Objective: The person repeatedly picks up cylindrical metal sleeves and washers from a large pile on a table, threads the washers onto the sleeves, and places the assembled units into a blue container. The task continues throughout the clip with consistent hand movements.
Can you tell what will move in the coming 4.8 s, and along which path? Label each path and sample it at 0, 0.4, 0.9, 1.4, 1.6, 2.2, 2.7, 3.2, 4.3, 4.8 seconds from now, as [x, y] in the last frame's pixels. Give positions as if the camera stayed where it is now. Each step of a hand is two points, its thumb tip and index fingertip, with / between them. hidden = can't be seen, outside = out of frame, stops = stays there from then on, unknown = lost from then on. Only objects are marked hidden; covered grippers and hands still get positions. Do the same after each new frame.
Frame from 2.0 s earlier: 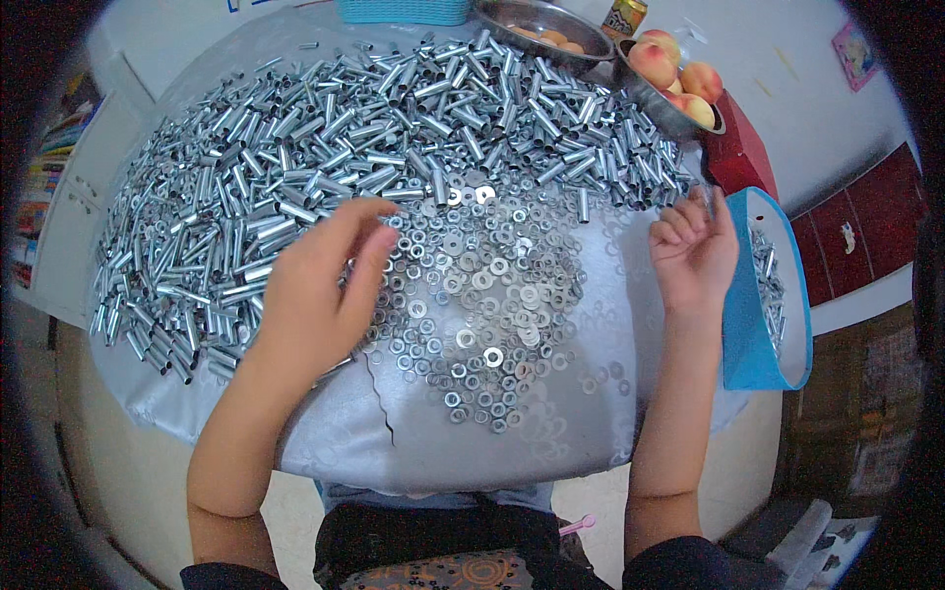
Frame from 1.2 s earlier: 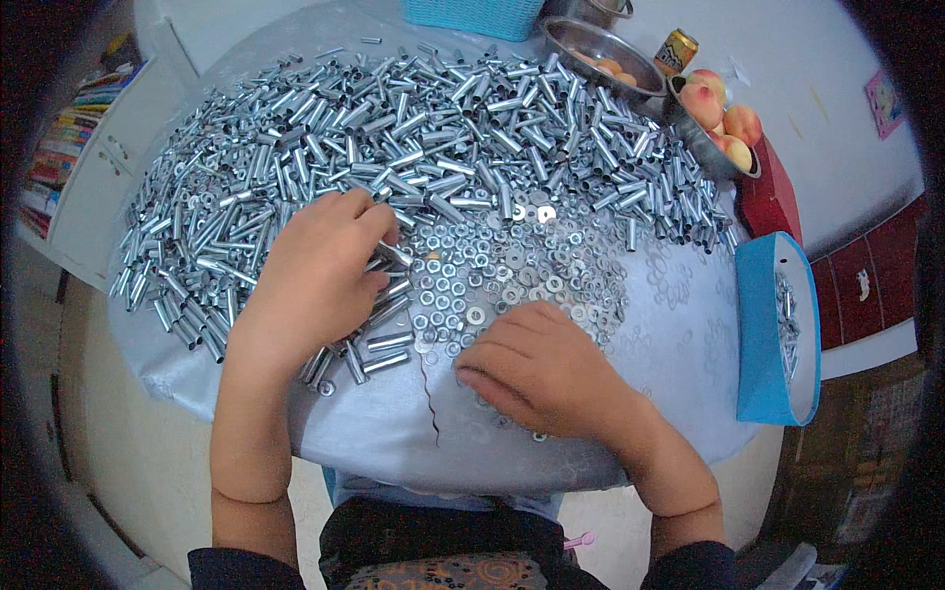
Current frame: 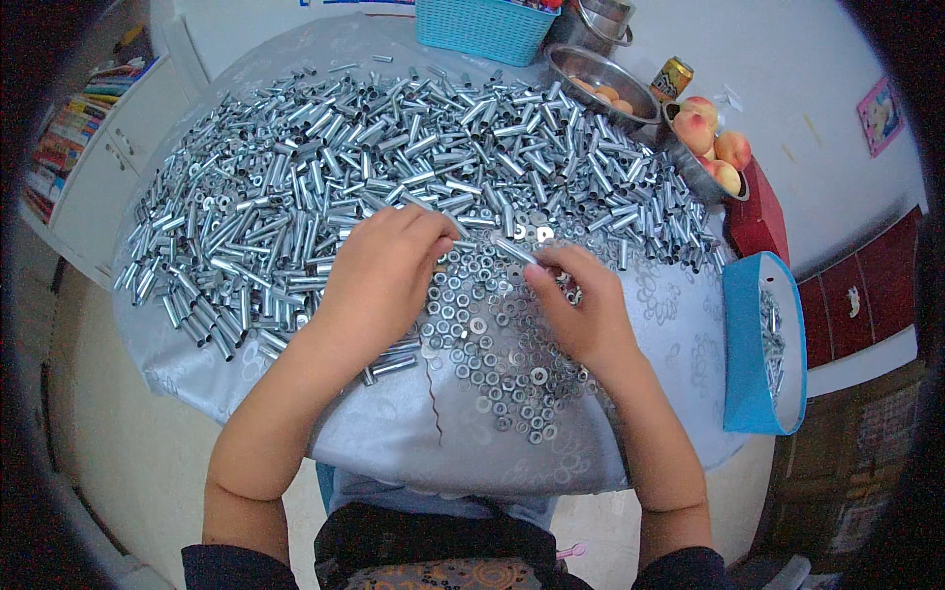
silver metal sleeve: [515, 252] [523, 277] [532, 278] [513, 289] [517, 287] [511, 288] [510, 298] [498, 271] [507, 281] [499, 273]
silver threaded bolt: [456, 229] [480, 269] [465, 267] [480, 248] [491, 255] [509, 288] [512, 300] [509, 277] [514, 285] [506, 276]
flat metal washer: hidden hidden hidden hidden hidden hidden hidden hidden [563, 275] [524, 284]
left hand: [443, 248]/[445, 236] [467, 266]/[466, 260] [468, 251]/[474, 247] [479, 248]/[485, 236] [490, 263]/[498, 245] [490, 297]/[498, 275] [487, 282]/[496, 286] [473, 258]/[480, 271] [486, 268]/[489, 274] [477, 262]/[484, 261]
right hand: [531, 275]/[537, 264] [544, 300]/[546, 285] [554, 299]/[552, 279] [533, 305]/[521, 300] [535, 303]/[515, 303] [535, 302]/[519, 310] [525, 317]/[523, 309] [569, 281]/[578, 249] [569, 283]/[574, 272] [535, 302]/[532, 279]

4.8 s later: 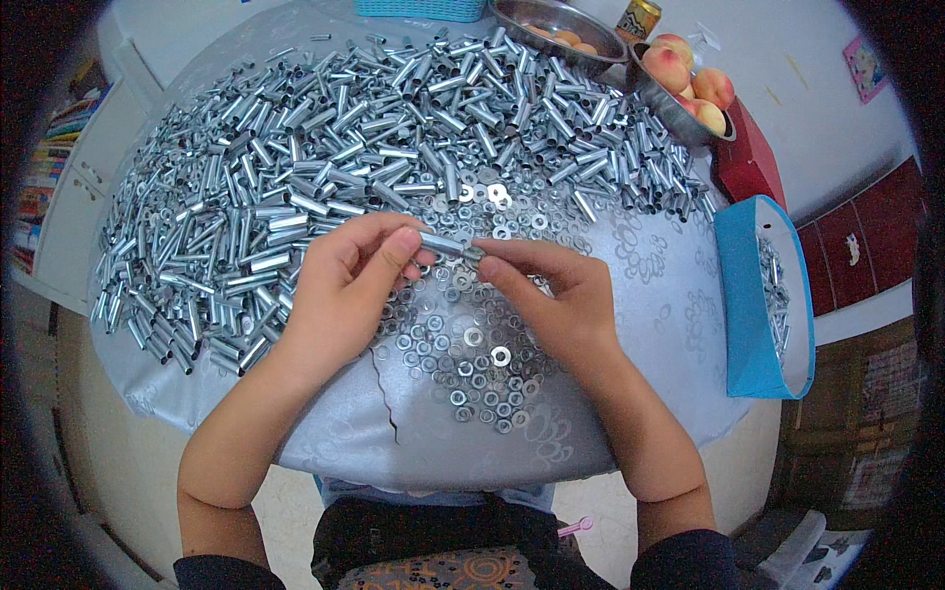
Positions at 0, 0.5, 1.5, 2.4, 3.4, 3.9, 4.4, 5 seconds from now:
silver metal sleeve: [440, 243] [450, 248] [406, 211] [419, 223] [470, 265] [442, 224] stops
silver threaded bolt: [449, 246] [458, 249] [417, 210] [430, 223] [484, 267] [455, 220] stops
flat metal washer: [472, 252] [477, 251] [430, 208] [443, 223] [496, 267] [469, 216] stops
small metal lock washer: hidden hidden hidden [440, 304] [503, 268] [474, 214] stops
left hand: [411, 235]/[423, 232] [422, 244]/[437, 240] [379, 199]/[406, 224] [391, 209]/[416, 237] [438, 256]/[460, 281] [408, 222]/[436, 246] stops
right hand: [487, 271]/[482, 245] [485, 286]/[476, 268] [449, 329]/[431, 308] [456, 316]/[453, 295] [509, 267]/[502, 229] [638, 188]/[651, 171] [574, 234]/[575, 213] [562, 236]/[567, 215]

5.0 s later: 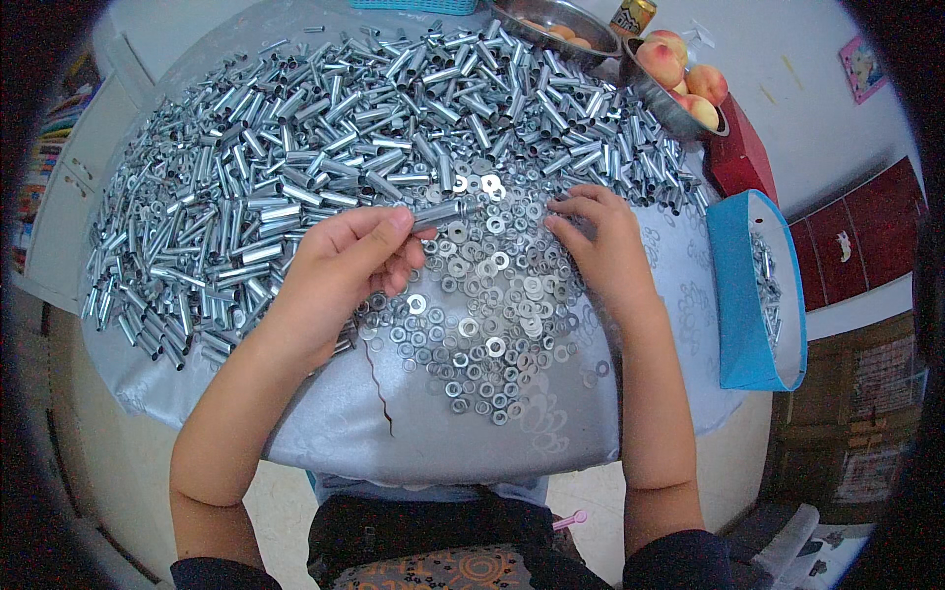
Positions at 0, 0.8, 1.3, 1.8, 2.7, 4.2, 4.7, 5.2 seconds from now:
silver metal sleeve: [434, 215] [449, 232] [454, 244] [461, 254] stops
silver threaded bolt: [447, 212] [461, 232] [464, 243] [470, 256] stops
flat metal washer: [459, 208] [477, 231] [480, 243] [488, 257] stops
small metal lock washer: [464, 206] [483, 231] [485, 243] hidden hidden hidden [491, 268] [493, 270]
silver hex nut: [551, 212] [501, 236] [495, 243] [501, 257] [496, 260] [496, 267] [498, 268] [496, 261]
left hand: [402, 213]/[425, 237] [419, 232]/[436, 250] [427, 244]/[437, 248] [434, 250]/[443, 251] [432, 253]/[440, 251] [436, 262]/[442, 262] [435, 256]/[445, 268] [435, 260]/[445, 270]
right hand: [555, 228]/[561, 207] [498, 256]/[498, 220] [495, 254]/[494, 238] [503, 265]/[499, 267] [495, 276]/[502, 261] [491, 278]/[503, 266] [497, 282]/[500, 263] [492, 279]/[496, 250]

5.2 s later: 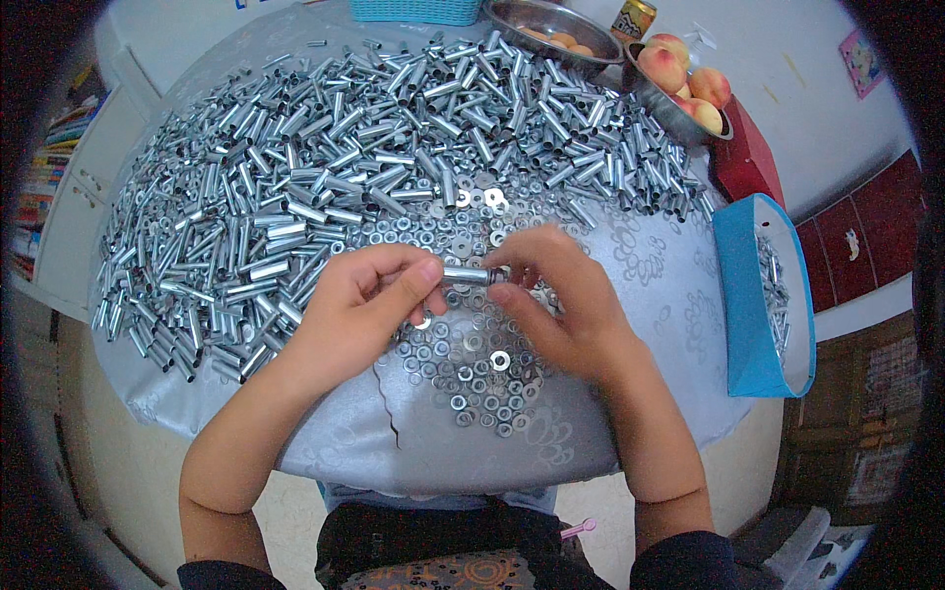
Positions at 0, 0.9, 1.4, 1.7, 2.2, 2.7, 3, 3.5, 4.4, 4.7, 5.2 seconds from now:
silver metal sleeve: [464, 274] [470, 283] [460, 279] [592, 168] hidden hidden hidden hidden hidden hidden hidden
silver threaded bolt: [472, 274] [479, 286] [467, 280] [596, 174] hidden hidden hidden hidden hidden hidden hidden
silver metal sleeve: hidden hidden hidden hidden hidden hidden hidden [395, 210] [347, 164] [243, 115] [235, 121]
left hand: [439, 276]/[450, 286] [437, 276]/[448, 284] [434, 289]/[437, 257] [436, 285]/[418, 199] [402, 267]/[405, 223] [317, 246]/[348, 230] [312, 227]/[343, 195] [377, 221]/[388, 195] [335, 176]/[332, 157] [244, 131]/[240, 120] [235, 133]/[232, 122]
right hand: [496, 294]/[499, 265] [487, 309]/[501, 280] [499, 258]/[509, 314] [629, 185]/[605, 218] [749, 183]/[723, 179] [502, 295]/[512, 288] [487, 322]/[497, 312] [484, 306]/[479, 269] [384, 413]/[342, 368] [286, 424]/[242, 363] [291, 343]/[253, 296]

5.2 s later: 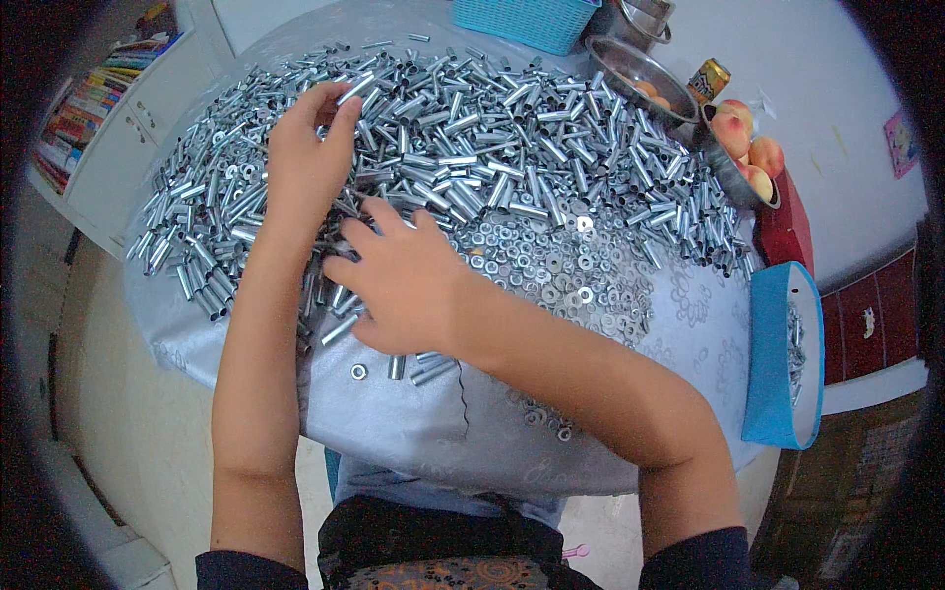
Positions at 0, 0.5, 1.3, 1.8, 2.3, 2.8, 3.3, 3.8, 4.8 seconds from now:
silver metal sleeve: [356, 88] [433, 131] [510, 208] [543, 244] [556, 259] [542, 258] [537, 257] [551, 292] [541, 303]
silver threaded bolt: hidden hidden [468, 374] [629, 296] [591, 286] [575, 281] [570, 281] [595, 287] hidden
handful of metal sleeves and bolts: [369, 273] [449, 305] [491, 300] hidden hidden hidden hidden hidden hidden
left hand: [356, 101]/[350, 89] [429, 143]/[423, 126] [500, 225]/[501, 200] [528, 265]/[535, 238] [537, 270]/[550, 245] [528, 271]/[535, 246] [543, 277]/[544, 249] [554, 309]/[554, 288] [558, 319]/[552, 294]
right hand: [368, 319]/[338, 264] [448, 331]/[432, 289] [496, 396]/[497, 376] [627, 281]/[611, 274] [596, 293]/[575, 286] [587, 297]/[586, 278] [581, 300]/[586, 284] [608, 296]/[614, 247] [544, 352]/[593, 249]

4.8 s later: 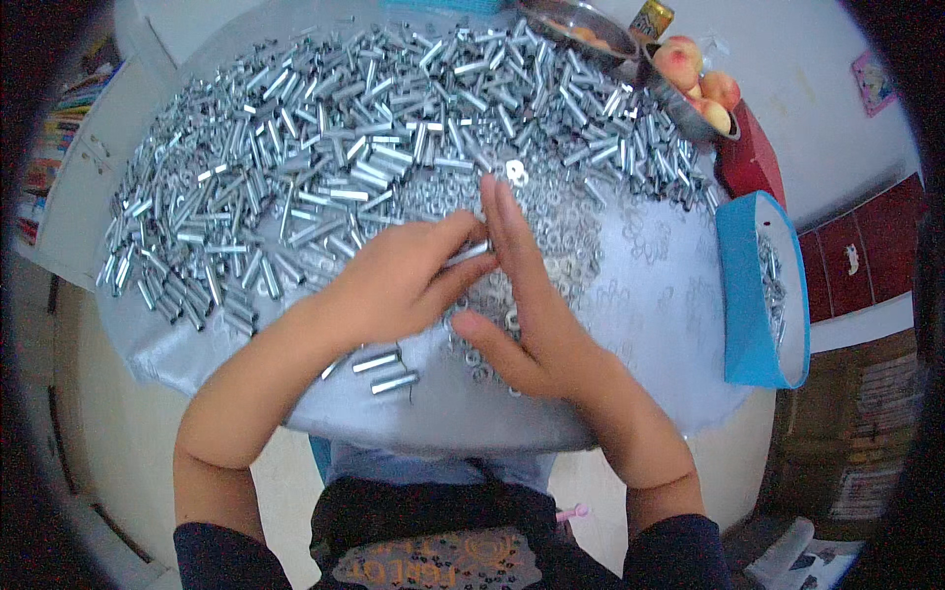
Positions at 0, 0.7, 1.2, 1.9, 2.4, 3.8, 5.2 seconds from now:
silver metal sleeve: [467, 254] [441, 216] [432, 216] [421, 229] [466, 269] [476, 261] [477, 267]
silver threaded bolt: hidden hidden hidden [428, 222] [459, 263] [484, 261] [485, 267]
left hand: [485, 267]/[478, 244] [469, 223]/[469, 207] [465, 215]/[468, 205] [426, 211]/[456, 223] [475, 269]/[466, 252] [467, 274]/[476, 252] [466, 278]/[478, 257]
right hand: [472, 303]/[505, 188] [454, 457]/[444, 439] [433, 497]/[420, 480] [520, 246]/[519, 217] [599, 237]/[599, 208] [527, 288]/[528, 259] [533, 286]/[529, 267]

